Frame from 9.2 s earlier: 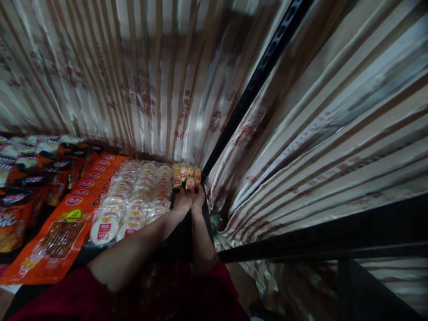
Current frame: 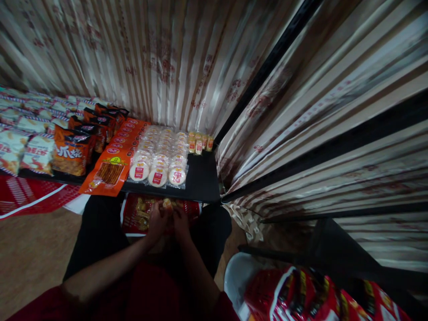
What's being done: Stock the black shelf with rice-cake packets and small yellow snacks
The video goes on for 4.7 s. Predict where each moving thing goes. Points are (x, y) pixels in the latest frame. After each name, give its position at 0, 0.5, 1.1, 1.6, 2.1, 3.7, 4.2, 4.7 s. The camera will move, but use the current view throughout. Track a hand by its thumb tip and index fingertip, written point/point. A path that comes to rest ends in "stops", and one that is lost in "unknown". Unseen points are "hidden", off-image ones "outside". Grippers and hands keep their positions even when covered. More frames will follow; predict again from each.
small yellow snack packet: (167, 204) (175, 207) (191, 196) (200, 185) (202, 178) (211, 149) (212, 144) (212, 143)
left hand: (166, 208)/(165, 203) (172, 213)/(173, 210) (188, 202)/(188, 198) (194, 192)/(198, 183) (198, 184)/(201, 176) unknown

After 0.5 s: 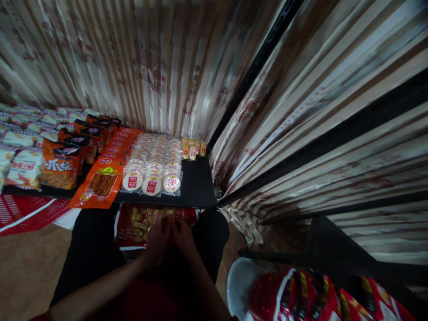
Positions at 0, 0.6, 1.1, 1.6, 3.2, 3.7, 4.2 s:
small yellow snack packet: (170, 216) (186, 203) (195, 191) (197, 184) (204, 155) (204, 150) (204, 148)
left hand: (168, 222)/(168, 218) (183, 210)/(183, 205) (188, 198)/(193, 189) (193, 190)/(195, 182) unknown
right hand: (173, 225)/(170, 221) (188, 212)/(186, 209) (196, 199)/(195, 195) (198, 191)/(198, 186) (204, 164)/(204, 159) stops

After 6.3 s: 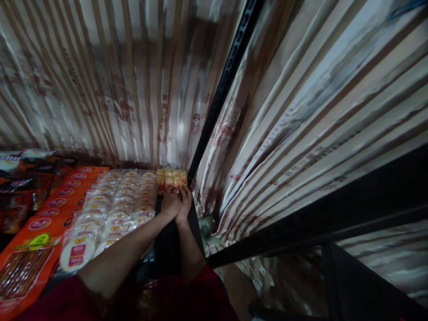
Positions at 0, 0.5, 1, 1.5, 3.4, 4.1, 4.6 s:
left hand: (178, 196)/(179, 191) (180, 208)/(182, 204) (183, 235)/(190, 223) unknown
right hand: (180, 194)/(178, 187) (181, 208)/(180, 199) (179, 231)/(177, 219) (172, 261)/(170, 247) unknown

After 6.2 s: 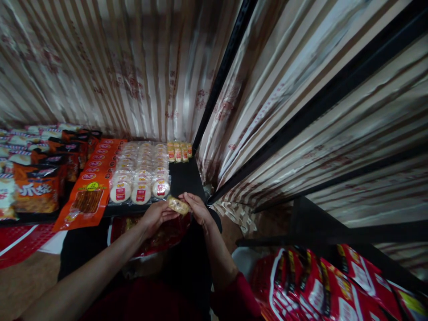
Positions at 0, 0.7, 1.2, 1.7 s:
small yellow snack packet: (178, 206) (178, 196) (181, 196) (182, 194)
left hand: (171, 202)/(176, 204) (174, 202)/(175, 194) (175, 204)/(181, 198) (175, 201)/(182, 194)
right hand: (184, 193)/(179, 198) (189, 186)/(185, 192) (187, 189)/(187, 188) (189, 189)/(190, 188)

